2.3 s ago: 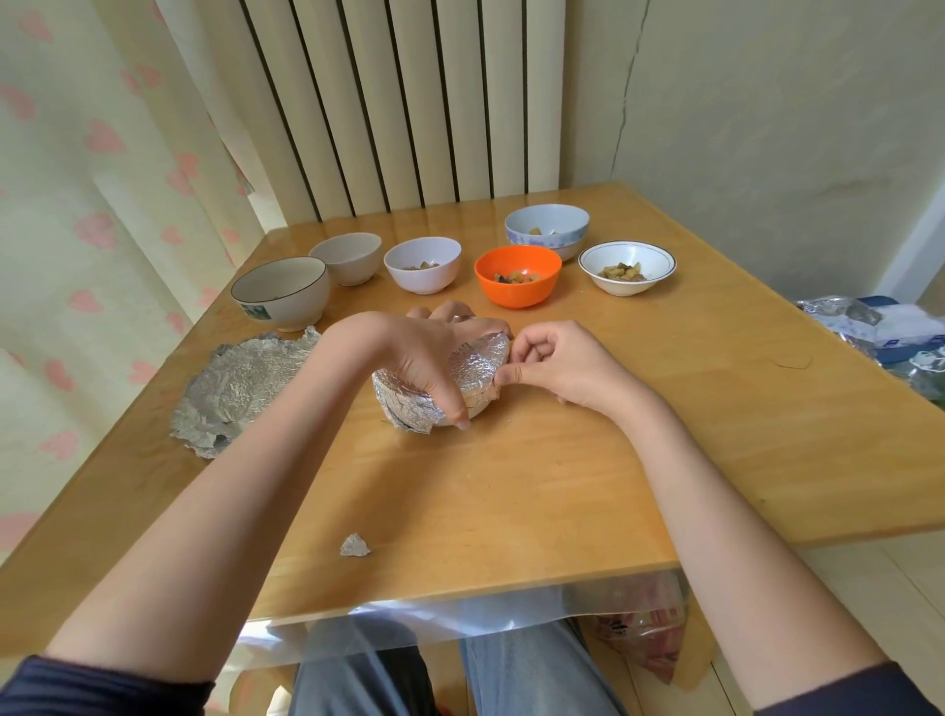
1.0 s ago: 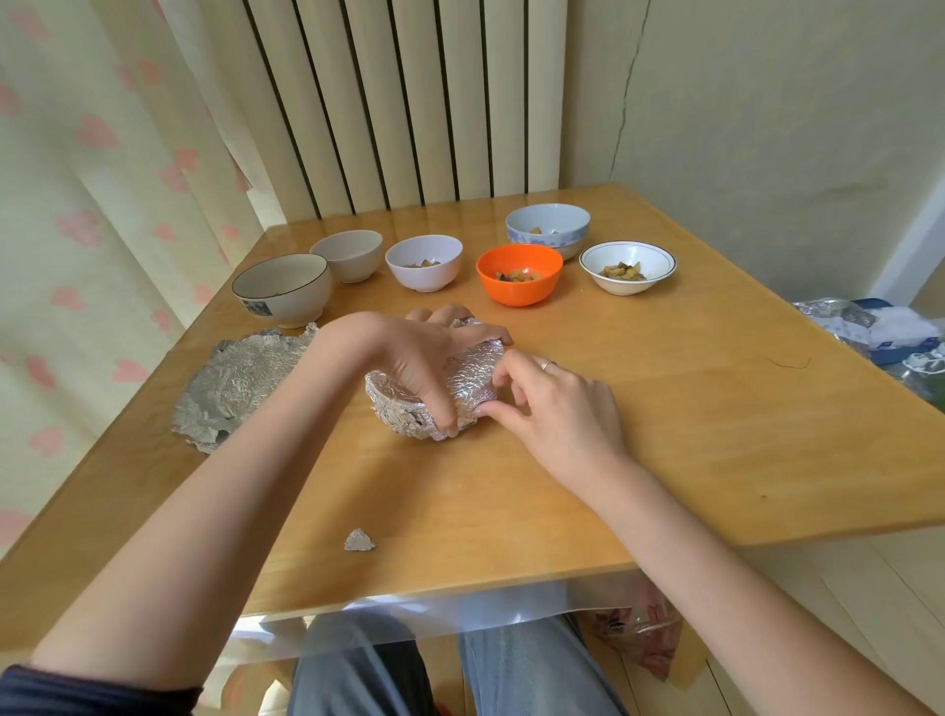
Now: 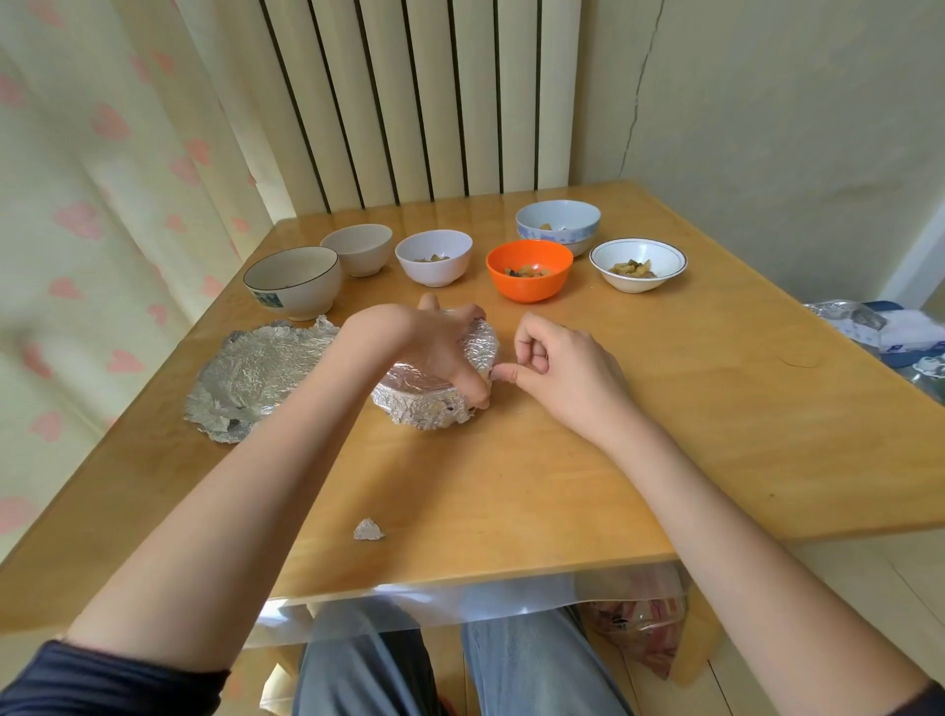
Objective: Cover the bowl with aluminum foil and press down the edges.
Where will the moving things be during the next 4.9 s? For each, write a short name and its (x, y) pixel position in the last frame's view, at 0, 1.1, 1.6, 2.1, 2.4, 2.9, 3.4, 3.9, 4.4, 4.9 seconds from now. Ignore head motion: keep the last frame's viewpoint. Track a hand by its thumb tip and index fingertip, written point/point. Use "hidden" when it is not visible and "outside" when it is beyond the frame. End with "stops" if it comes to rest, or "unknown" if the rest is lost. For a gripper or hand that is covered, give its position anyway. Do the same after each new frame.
left hand: (484, 409)/(483, 316) (440, 427)/(497, 329) (438, 425)/(497, 331) (440, 424)/(498, 330) (440, 424)/(496, 329) (439, 425)/(500, 330) (440, 425)/(501, 331) (457, 427)/(490, 306) (452, 437)/(500, 352) (453, 437)/(501, 354)
right hand: (489, 371)/(529, 361) (449, 411)/(492, 383) (456, 419)/(516, 393) (476, 390)/(512, 351) (489, 374)/(500, 355) (490, 378)/(525, 330) (517, 359)/(496, 320) (488, 419)/(503, 338) (466, 395)/(487, 357) (478, 376)/(514, 361)

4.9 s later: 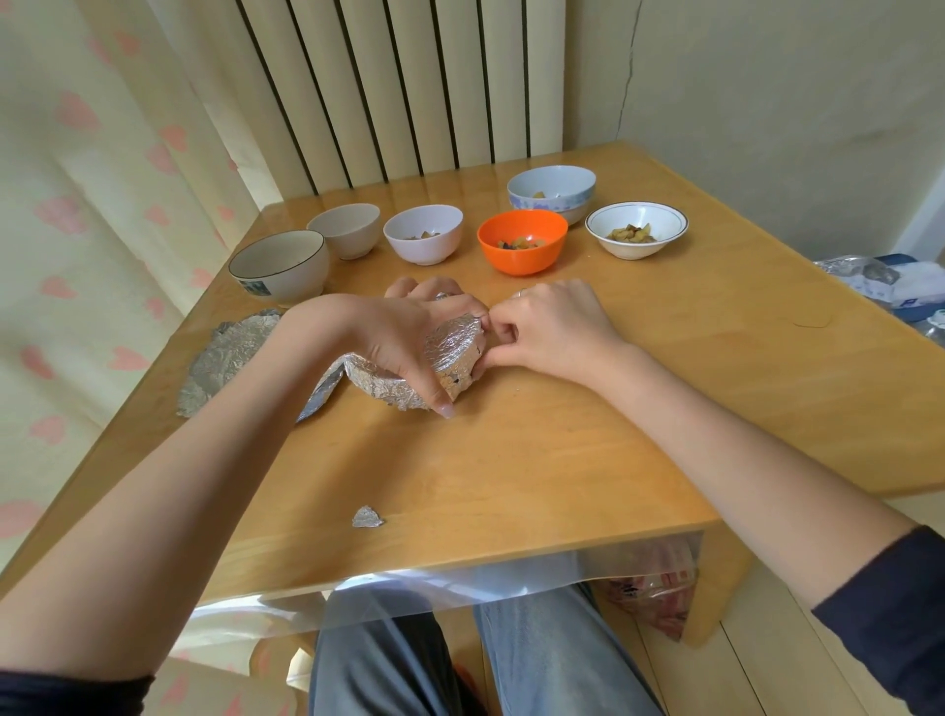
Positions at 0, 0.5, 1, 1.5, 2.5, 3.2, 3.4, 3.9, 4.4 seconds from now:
foil-covered bowl: (415, 359) (413, 359) (402, 358) (404, 357) (404, 357) (397, 356) (396, 357) (389, 362) (390, 363)
left hand: (449, 420)/(494, 331) (452, 412)/(491, 333) (415, 428)/(471, 297) (414, 418)/(480, 315) (411, 415)/(474, 308) (456, 411)/(449, 289) (397, 418)/(442, 265) (411, 420)/(458, 301) (413, 422)/(452, 310)
right hand: (471, 355)/(508, 338) (483, 378)/(517, 351) (458, 411)/(484, 380) (441, 393)/(482, 380) (455, 383)/(491, 362) (493, 368)/(499, 359) (487, 383)/(483, 366) (415, 389)/(462, 382) (427, 384)/(471, 371)

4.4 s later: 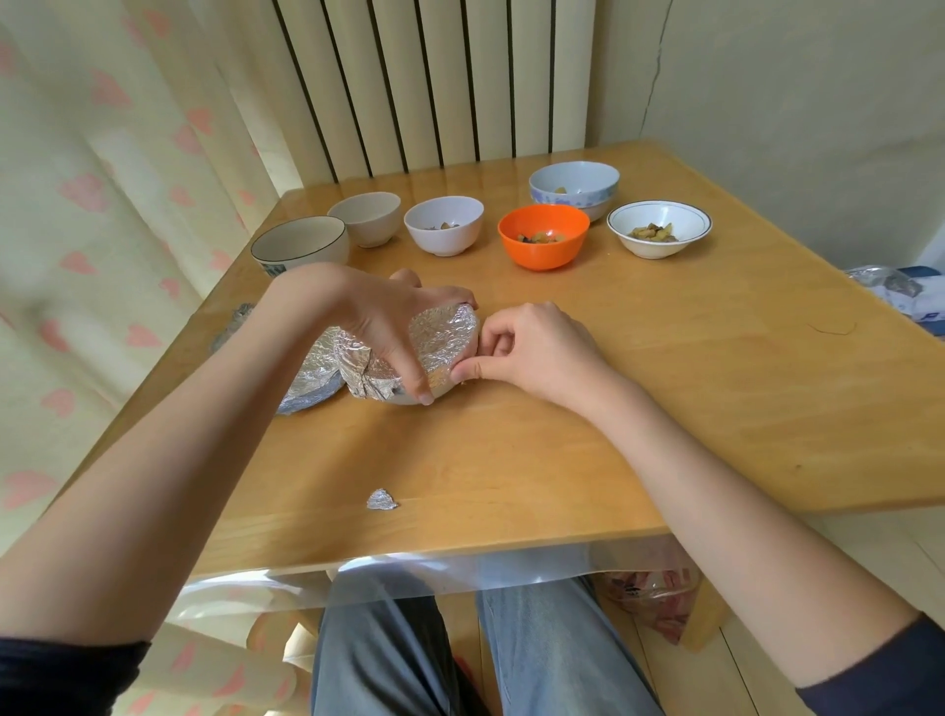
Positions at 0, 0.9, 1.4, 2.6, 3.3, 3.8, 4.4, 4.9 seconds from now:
foil-covered bowl: (409, 350) (393, 361) (393, 356) (401, 359) stops
left hand: (430, 409)/(472, 300) (398, 420)/(476, 318) (458, 391)/(450, 262) (430, 409)/(460, 296) (433, 413)/(455, 298) (425, 425)/(464, 282) (418, 425)/(476, 324) (419, 443)/(467, 285)
right hand: (446, 372)/(489, 362) (412, 388)/(457, 388) (469, 386)/(488, 386) (456, 372)/(468, 351) (456, 372)/(493, 349) (438, 401)/(475, 386) (443, 386)/(498, 364) (473, 356)/(500, 348)

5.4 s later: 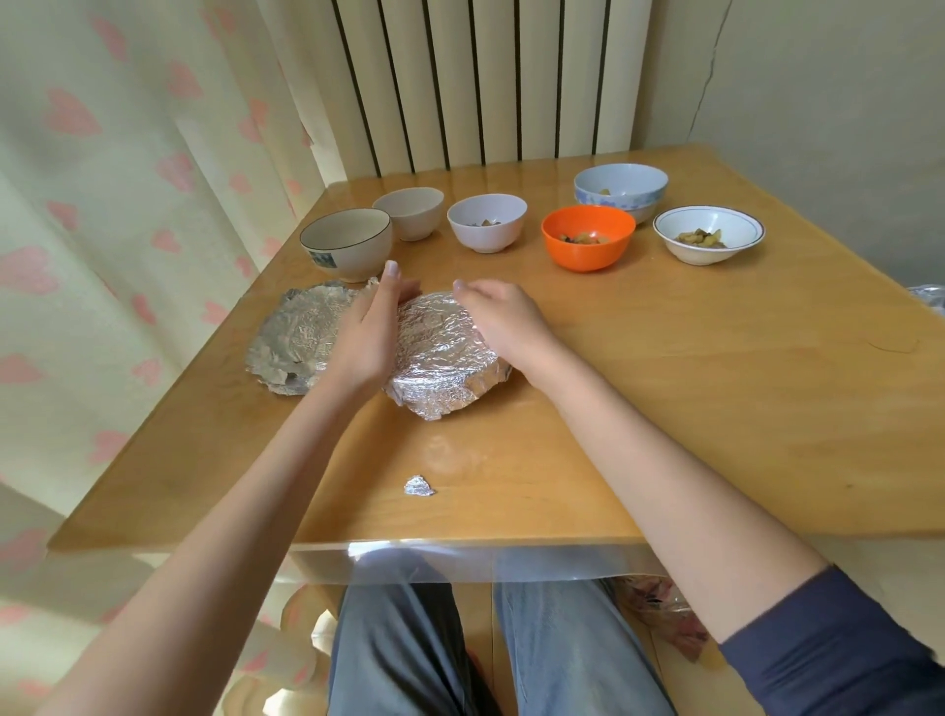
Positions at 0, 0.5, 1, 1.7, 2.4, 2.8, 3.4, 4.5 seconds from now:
left hand: (390, 260)/(427, 285) (365, 274)/(415, 296) (368, 288)/(419, 327) (462, 421)/(517, 302) (479, 384)/(491, 292) (480, 384)/(493, 292) (481, 388)/(499, 295) (489, 403)/(505, 302)
right hand: (455, 278)/(458, 311) (469, 264)/(443, 312) (509, 255)/(494, 294) (516, 425)/(521, 414) (479, 408)/(482, 405) (481, 380)/(480, 390) (481, 395)/(475, 405) (483, 451)/(496, 381)

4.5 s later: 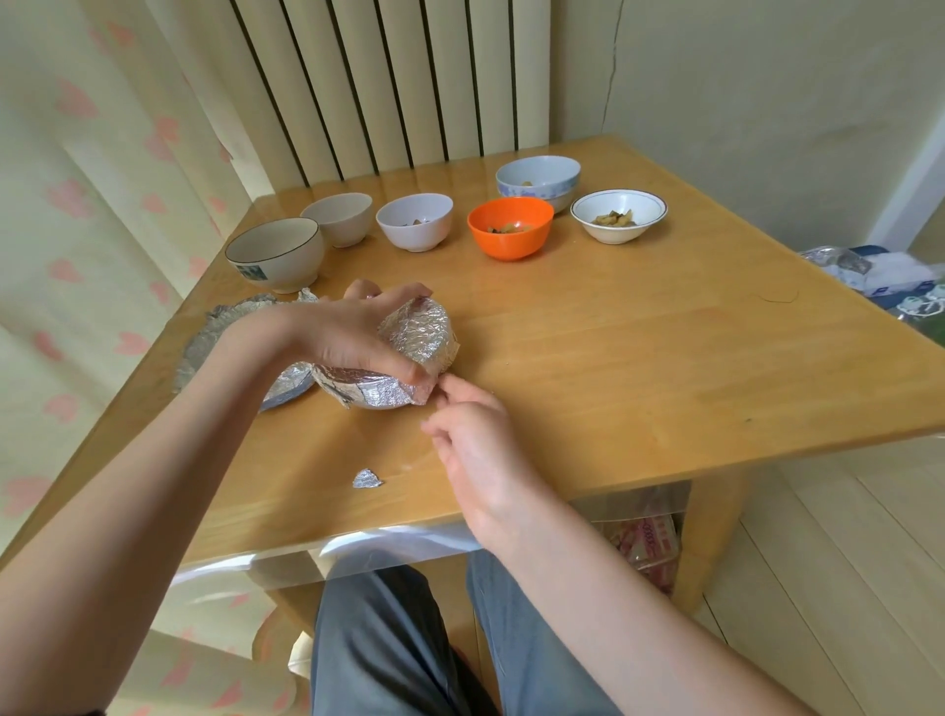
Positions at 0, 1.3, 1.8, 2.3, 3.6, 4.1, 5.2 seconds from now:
left hand: (425, 389)/(435, 293) (427, 385)/(436, 296) (443, 372)/(425, 261) (416, 405)/(454, 313) (419, 403)/(453, 312) (423, 404)/(453, 314) (397, 438)/(457, 299)
right hand: (427, 435)/(435, 369) (481, 381)/(458, 331) (491, 404)/(481, 375) (450, 418)/(439, 402) (441, 408)/(434, 396) (429, 382)/(437, 387) (416, 383)/(459, 384)

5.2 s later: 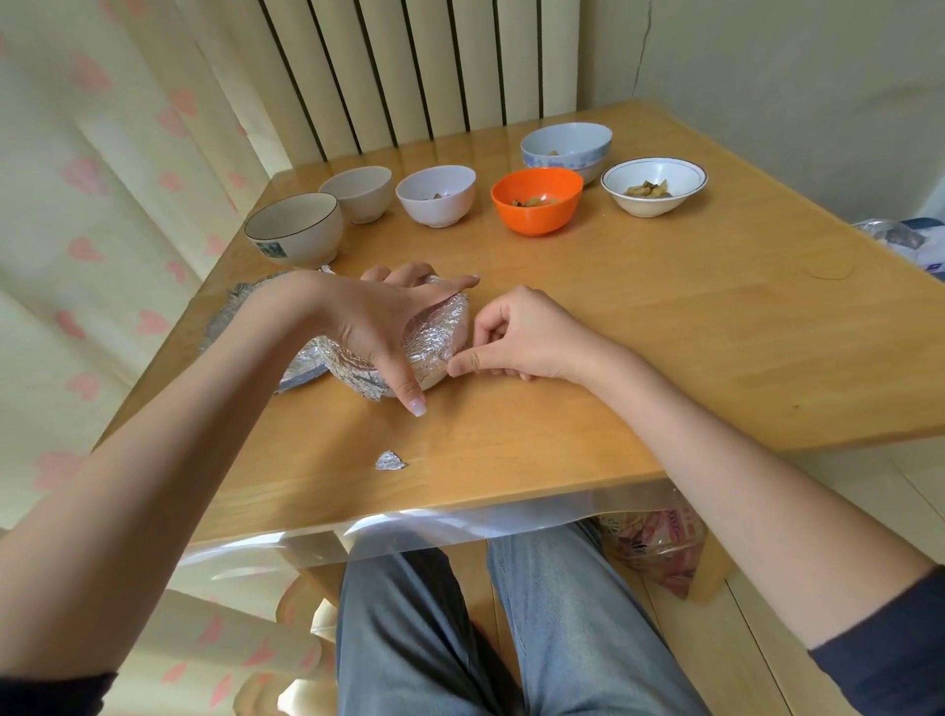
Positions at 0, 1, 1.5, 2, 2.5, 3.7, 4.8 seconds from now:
left hand: (419, 421)/(481, 276) (431, 413)/(469, 281) (440, 411)/(461, 279) stops
right hand: (439, 364)/(482, 365) (463, 380)/(471, 371) (467, 352)/(466, 357) (455, 337)/(461, 347) (459, 357)/(462, 364) (438, 359)/(462, 358) (454, 344)/(474, 322)

